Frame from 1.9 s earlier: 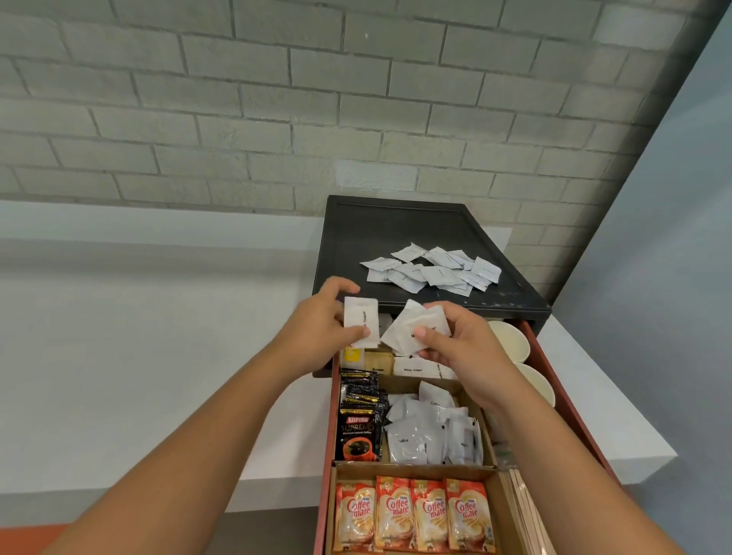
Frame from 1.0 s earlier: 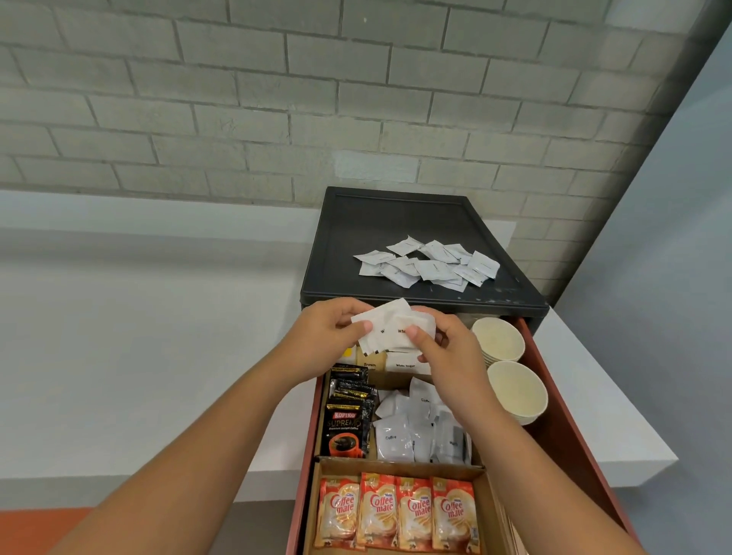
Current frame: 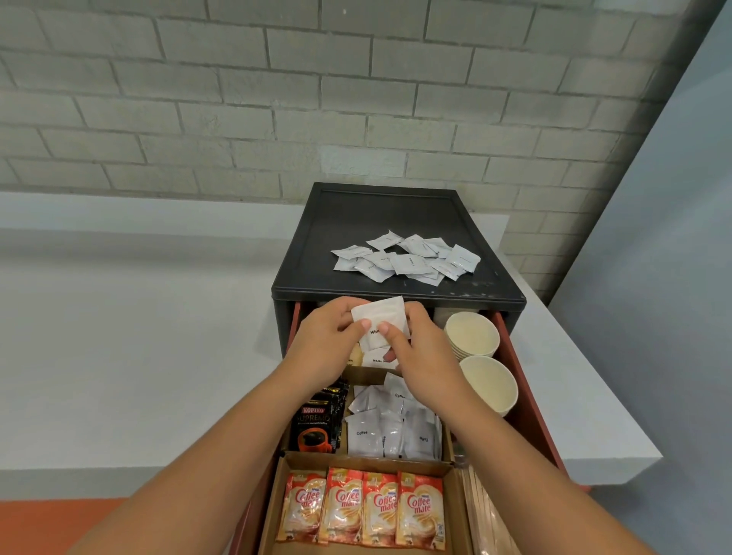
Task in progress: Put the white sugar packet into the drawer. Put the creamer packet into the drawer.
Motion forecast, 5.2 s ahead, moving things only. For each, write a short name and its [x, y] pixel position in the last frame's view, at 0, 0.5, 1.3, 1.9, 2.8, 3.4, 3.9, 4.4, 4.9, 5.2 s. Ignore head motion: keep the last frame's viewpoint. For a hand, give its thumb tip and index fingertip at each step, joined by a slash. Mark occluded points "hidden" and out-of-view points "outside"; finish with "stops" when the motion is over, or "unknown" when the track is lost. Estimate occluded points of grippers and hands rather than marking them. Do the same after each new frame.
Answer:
white sugar packets: [381, 322] [400, 336] [405, 330] stops
large bunch of white coffee packets: [388, 423] [388, 423] [388, 423] [388, 423] [388, 423] [388, 423] [415, 416] [417, 415] [402, 360] [383, 331]
left hand: [365, 315]/[373, 301] [383, 328]/[386, 319] [387, 323]/[388, 314] [391, 331]/[390, 322] [407, 363]/[404, 366] [420, 441]/[397, 373] [425, 450]/[401, 396] [437, 447]/[424, 405] [419, 368]/[406, 344] [403, 322]/[396, 306]
right hand: [382, 320]/[388, 309] [510, 310]/[503, 286] [503, 314]/[502, 283] [503, 312]/[503, 283] [505, 313]/[503, 283] [504, 314]/[504, 283] [505, 314]/[504, 283] [505, 314]/[503, 284] [506, 311]/[505, 283] [443, 348]/[459, 279]

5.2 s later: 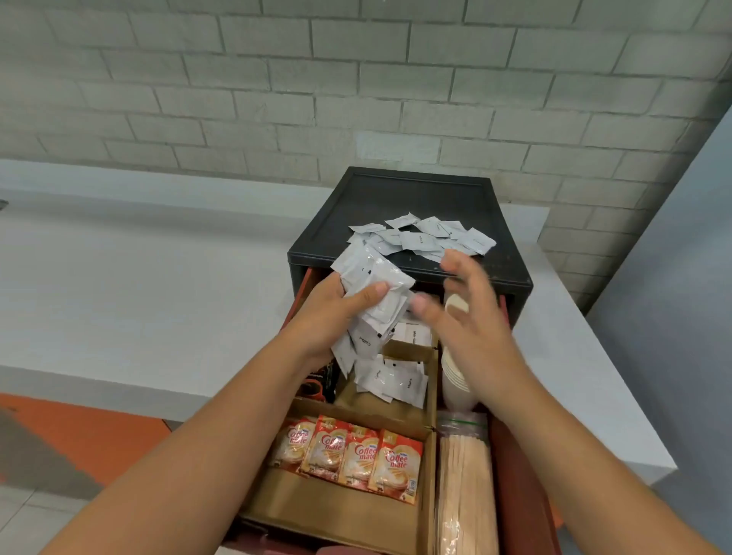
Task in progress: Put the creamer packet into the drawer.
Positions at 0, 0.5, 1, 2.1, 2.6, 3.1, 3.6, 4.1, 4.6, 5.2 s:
large bunch of white coffee packets: [372, 292] [302, 275] [289, 280] [262, 276] [267, 277] [256, 276] [267, 260] stops
small bunch of white coffee packets: [392, 379] [392, 379] [392, 379] [392, 379] [392, 379] [392, 379] [377, 375] [383, 377] [388, 366] [380, 370]
left hand: [387, 283]/[389, 271] [347, 274]/[358, 272] [341, 288]/[347, 272] [339, 294]/[327, 267] [337, 281]/[349, 274] [338, 292]/[338, 268] [326, 271]/[332, 251] stops
right hand: [408, 301]/[442, 246] [347, 331]/[356, 275] [362, 315]/[366, 289] [410, 312]/[408, 290] [360, 292]/[364, 269] [338, 304]/[358, 271] [383, 367]/[385, 344] [402, 396]/[394, 349] [403, 383]/[396, 340] [386, 362]/[379, 327]

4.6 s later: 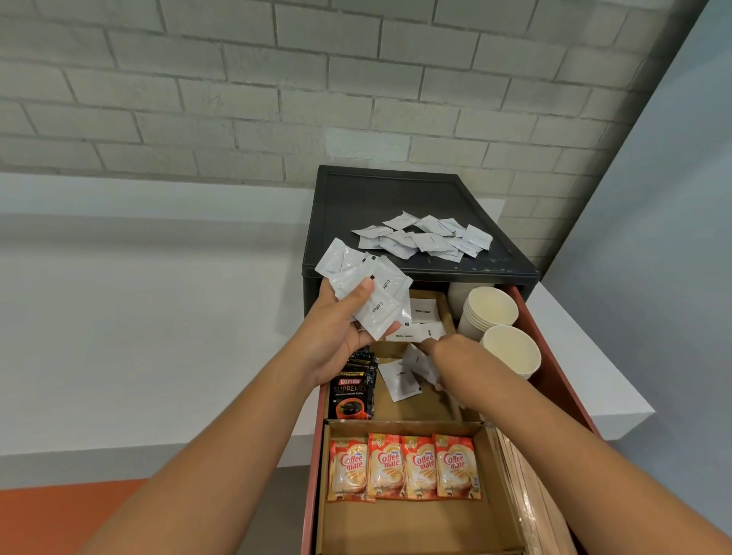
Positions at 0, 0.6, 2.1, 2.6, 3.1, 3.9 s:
small bunch of white coffee packets: [413, 370] [417, 376] [441, 346] [393, 299] hidden hidden
left hand: [372, 286]/[361, 263] [370, 286]/[361, 263] [371, 286]/[361, 263] [366, 278]/[373, 272] [390, 290]/[389, 273] [368, 280]/[369, 266]
right hand: [439, 385]/[419, 343] [429, 368]/[412, 333] [431, 344]/[434, 317] [379, 301]/[397, 275] [366, 320]/[390, 285] [415, 291]/[420, 283]

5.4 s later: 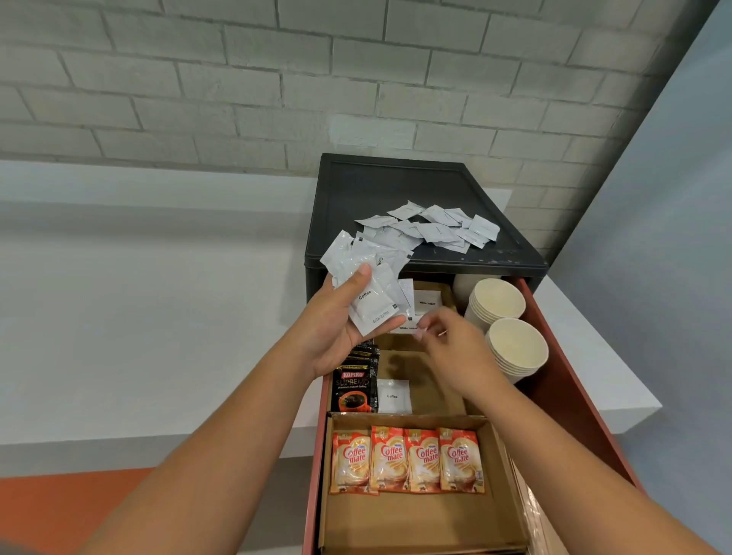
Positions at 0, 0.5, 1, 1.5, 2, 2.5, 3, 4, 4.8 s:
white coffee packet: [372, 307] [376, 313] [413, 306] [408, 384] [397, 395] [389, 397] stops
white coffee packet: hidden hidden hidden [388, 296] [388, 296] [393, 298] [440, 302] [406, 393] [403, 395]
right hand: [415, 331]/[416, 327] [370, 320]/[393, 294] [422, 301]/[417, 296] [407, 380]/[399, 356] [401, 386]/[395, 363] [384, 298]/[392, 294] [434, 310]/[457, 276] [409, 403]/[391, 361] [423, 291]/[417, 303]

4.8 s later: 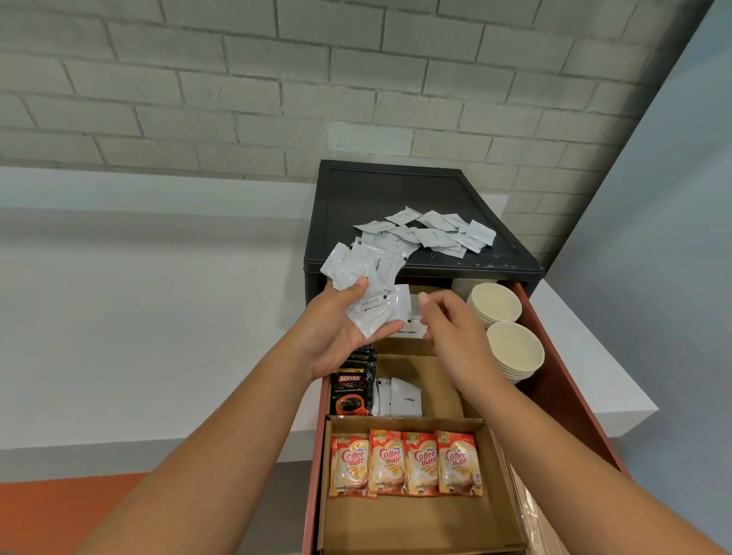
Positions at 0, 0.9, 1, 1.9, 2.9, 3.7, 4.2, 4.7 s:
white coffee packet: hidden [428, 345] [423, 381] [417, 401] stops
white coffee packet: hidden hidden hidden [383, 266] [443, 305] [426, 376] [427, 397] [413, 395]
right hand: [421, 295]/[415, 307] [435, 328]/[437, 321] [423, 362]/[422, 354] [393, 268]/[407, 240] [445, 305]/[449, 271] [433, 364]/[421, 376] [440, 399]/[416, 368] [419, 402]/[403, 365]

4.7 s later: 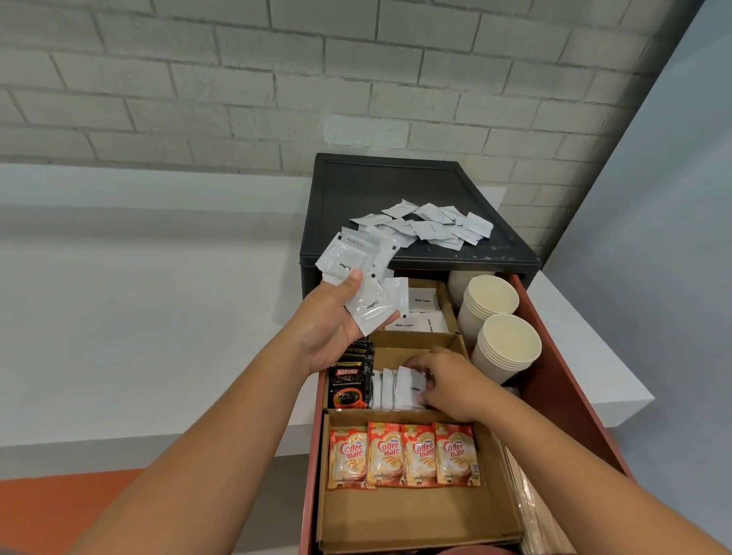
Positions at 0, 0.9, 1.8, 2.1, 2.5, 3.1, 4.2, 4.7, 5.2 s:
large bunch of white coffee packets: [363, 275] [364, 276] [379, 284] [379, 283] [380, 277] [385, 279] [393, 291] [394, 286] [396, 285]
left hand: [362, 273]/[366, 257] [363, 274]/[374, 260] [382, 282]/[386, 256] [383, 282]/[386, 258] [378, 278]/[378, 255] [382, 278]/[381, 256] [387, 285]/[395, 271] [390, 288]/[397, 268] [387, 280]/[398, 267]
right hand: [417, 395]/[401, 358] [381, 299]/[394, 297] [381, 261]/[354, 233] [376, 263]/[356, 239] [384, 260]/[393, 256] [413, 248]/[398, 257] [396, 290]/[378, 249] [387, 277]/[377, 249] [390, 268]/[385, 246]

